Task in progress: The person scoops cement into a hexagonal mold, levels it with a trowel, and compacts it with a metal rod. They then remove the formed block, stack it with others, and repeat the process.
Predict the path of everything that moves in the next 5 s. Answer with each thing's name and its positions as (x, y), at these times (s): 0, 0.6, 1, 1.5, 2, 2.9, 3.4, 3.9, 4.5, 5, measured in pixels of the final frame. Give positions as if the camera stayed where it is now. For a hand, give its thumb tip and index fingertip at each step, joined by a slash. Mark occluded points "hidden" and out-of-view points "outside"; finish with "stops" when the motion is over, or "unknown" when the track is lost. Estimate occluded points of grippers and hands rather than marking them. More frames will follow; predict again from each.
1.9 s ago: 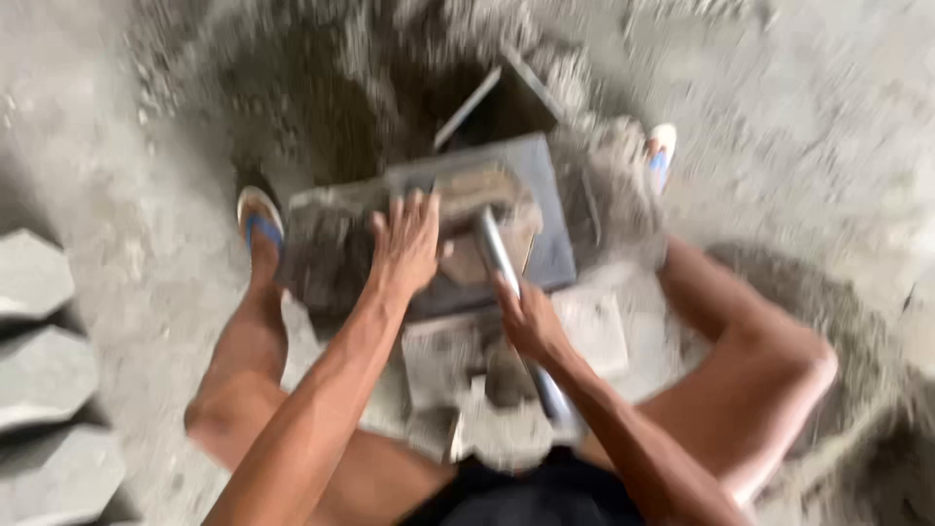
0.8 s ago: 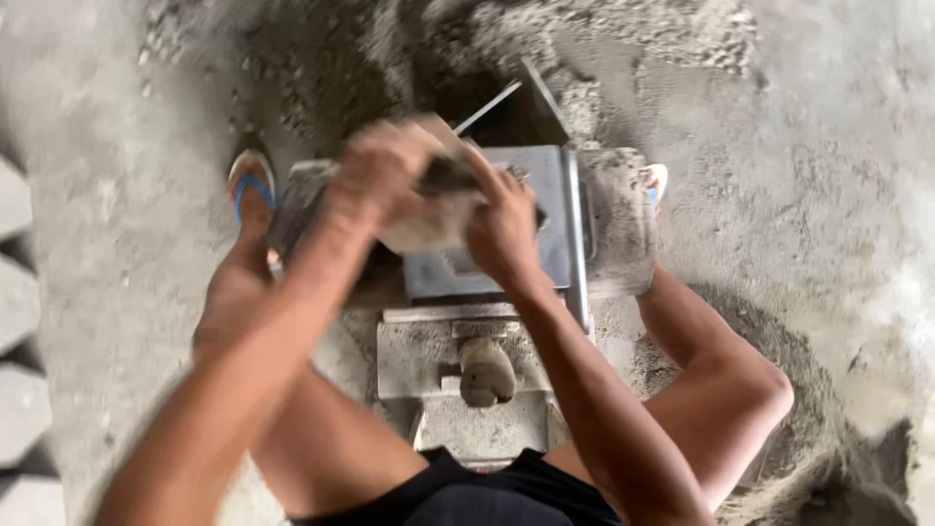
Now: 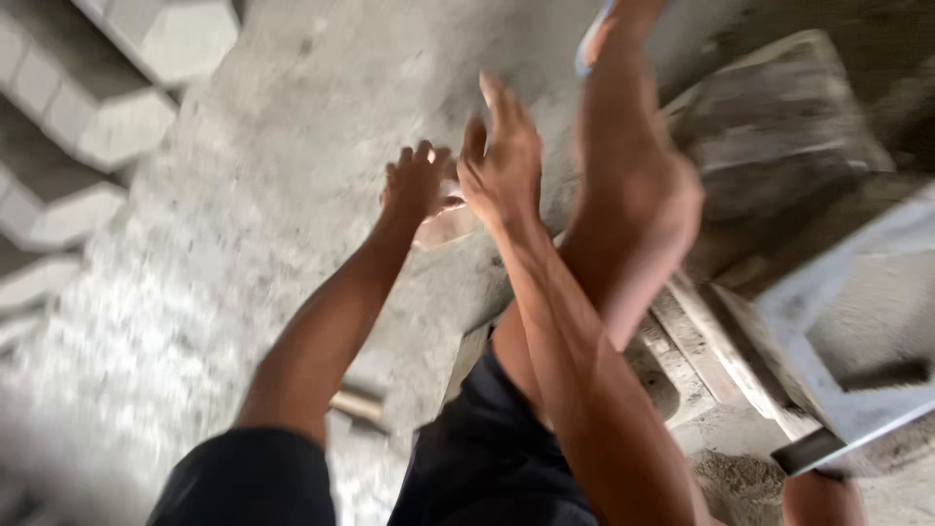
light wooden hexagonal tamper: (443, 216) hidden hidden hidden hidden hidden hidden hidden hidden (574, 254)
flat rectangular metal trowel: hidden hidden hidden outside (642, 469) outside outside outside outside outside
left hand: (460, 205)/(445, 154) (892, 359)/(922, 290) outside outside outside outside outside outside outside outside
right hand: (474, 112)/(486, 75) outside outside outside (669, 450)/(664, 446) outside outside outside outside outside

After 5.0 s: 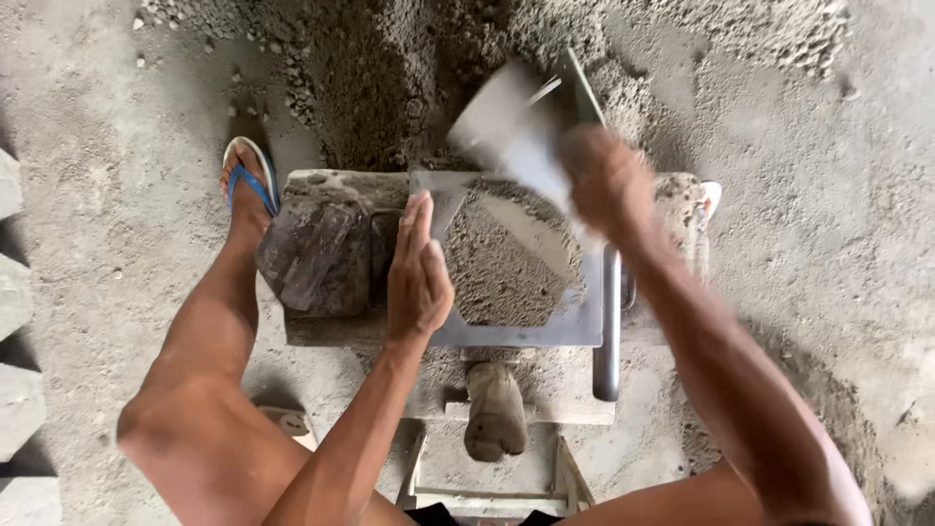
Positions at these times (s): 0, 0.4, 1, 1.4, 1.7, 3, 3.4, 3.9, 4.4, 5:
metal rod: (608, 292) (608, 292) (608, 292) (608, 292) (608, 292) (608, 292) (608, 292) (608, 292) (675, 307) (710, 320)
dark hexagonal press lid with handle: (317, 256) (317, 256) (317, 256) (317, 256) (317, 256) (317, 256) (325, 255) (358, 256) (514, 266) (519, 260)
flat rectangular metal trowel: (529, 149) (526, 260) (563, 261) (616, 226) (710, 260) hidden hidden outside stops
left hand: (429, 242)/(430, 201) (410, 248)/(416, 205) (447, 243)/(447, 199) (455, 244)/(458, 197) (486, 247)/(502, 204) (369, 239)/(368, 215) (357, 246)/(313, 240) (402, 258)/(367, 228) (563, 294)/(535, 261) (581, 281)/(559, 209)
right hand: (573, 164)/(591, 142) (528, 277)/(545, 268) (574, 274)/(610, 260) (603, 221)/(649, 248) (721, 285)/(729, 301) (486, 286)/(449, 275) (393, 282)/(402, 272) (632, 305)/(637, 302) (642, 309)/(636, 304) (662, 319)/(662, 299)

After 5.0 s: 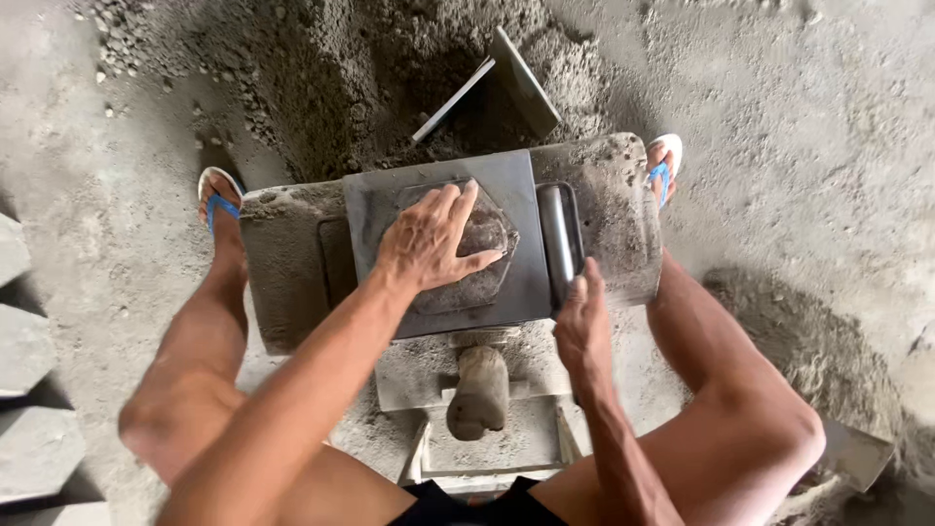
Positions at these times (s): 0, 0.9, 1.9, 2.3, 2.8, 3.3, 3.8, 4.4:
metal rod: (562, 270) (418, 284) (445, 303) (462, 288) (433, 250) (449, 317) (463, 327) (476, 306)
dark hexagonal press lid with handle: (453, 245) (431, 261) (429, 257) (435, 247) (442, 251) (442, 249) (440, 249) (435, 251)
left hand: (496, 255)/(470, 191) (446, 323)/(383, 227) (443, 325)/(381, 229) (444, 327)/(385, 229) (414, 283)/(393, 218) (419, 286)/(393, 216) (411, 282)/(393, 219) (441, 328)/(384, 230)
right hand: (583, 280)/(590, 261) (441, 266)/(451, 279) (437, 287)/(455, 318) (453, 278)/(462, 317) (447, 285)/(469, 219) (419, 303)/(444, 326) (457, 308)/(457, 333) (460, 287)/(467, 329)

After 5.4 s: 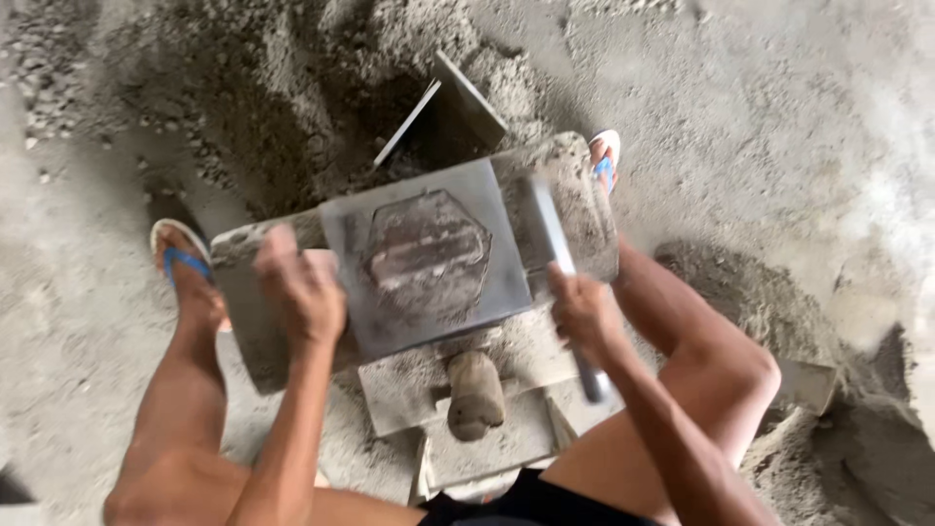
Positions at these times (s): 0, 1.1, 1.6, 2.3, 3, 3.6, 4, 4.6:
metal rod: (564, 278) (597, 224) stops
dark hexagonal press lid with handle: (427, 259) (439, 318) (443, 326) (484, 444) (484, 444) (484, 444) (481, 427) (469, 417)
square metal mold with hexagonal cavity: (427, 259) (437, 318) (439, 321) (471, 373) (470, 365) stops
left hand: (312, 254)/(287, 228) (311, 302)/(324, 326) (316, 300)/(322, 330) (385, 366)/(395, 380) (425, 215)/(436, 222) (462, 310)/(466, 295) (510, 472)/(489, 429) (490, 441)/(468, 407)
right hand: (552, 266)/(552, 305) (513, 234)/(511, 235) (521, 247)/(518, 248) (549, 327)/(538, 331) (492, 282)/(476, 250) (513, 331)/(509, 323) (540, 452)/(534, 418) (542, 446)/(514, 401)

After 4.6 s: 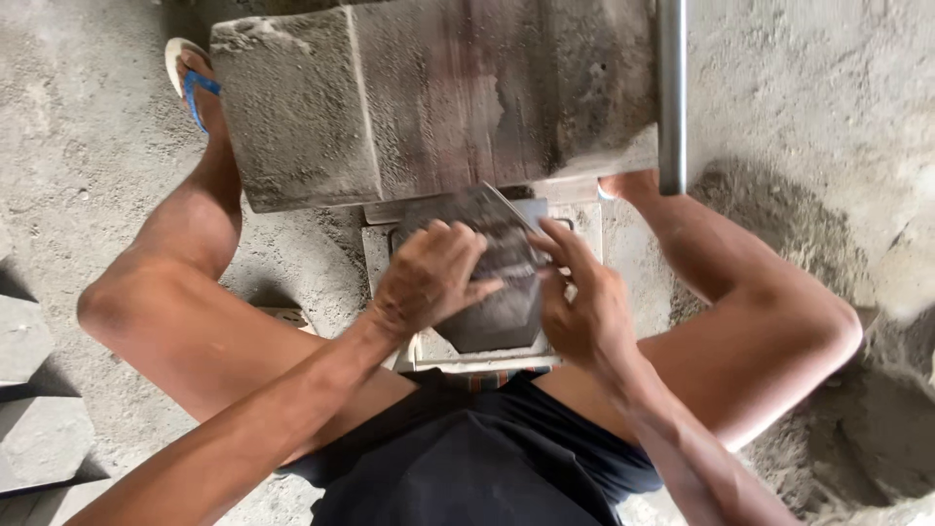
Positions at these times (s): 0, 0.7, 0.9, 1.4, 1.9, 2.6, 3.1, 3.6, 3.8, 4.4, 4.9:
dark hexagonal press lid with handle: (475, 270) (288, 110) (304, 121) stops
hexagonal cement block: (484, 271) (484, 271) (484, 271) (493, 282) (449, 155) hidden hidden outside outside outside outside
left hand: (496, 281)/(479, 240) (303, 86)/(245, 59) (370, 149)/(381, 167) (390, 239)/(437, 253) (180, 77)/(282, 99) unknown
right hand: (557, 276)/(537, 216) (332, 74)/(320, 49) (543, 147)/(527, 153) (575, 231)/(529, 225) outside/(487, 45) unknown

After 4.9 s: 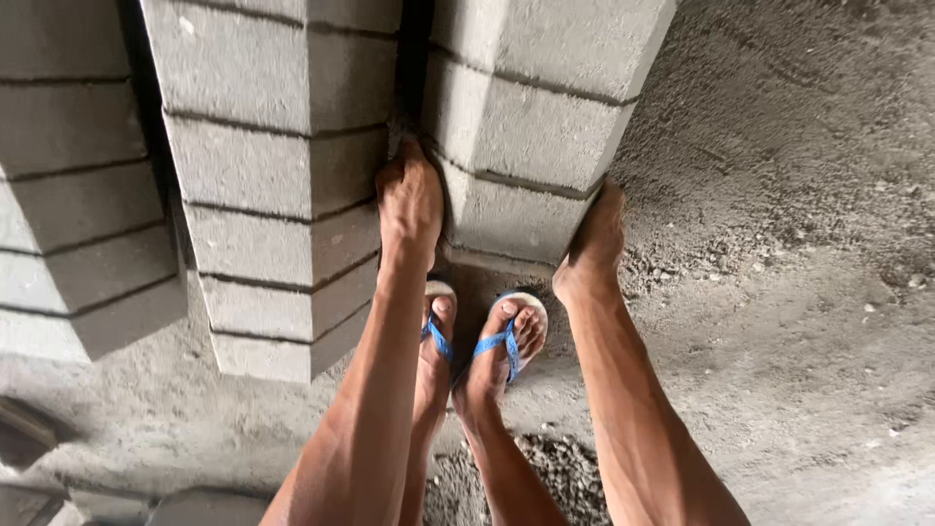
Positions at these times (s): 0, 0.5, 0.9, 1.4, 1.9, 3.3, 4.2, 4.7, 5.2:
black hexagonal base plate: (500, 263) (501, 267) (517, 256) outside hidden outside outside outside outside
left hand: (408, 165)/(420, 168) (409, 172)/(417, 176) (416, 214)/(435, 209) unknown
right hand: (596, 178)/(580, 184) (594, 178)/(565, 177) (566, 228)/(557, 216) unknown

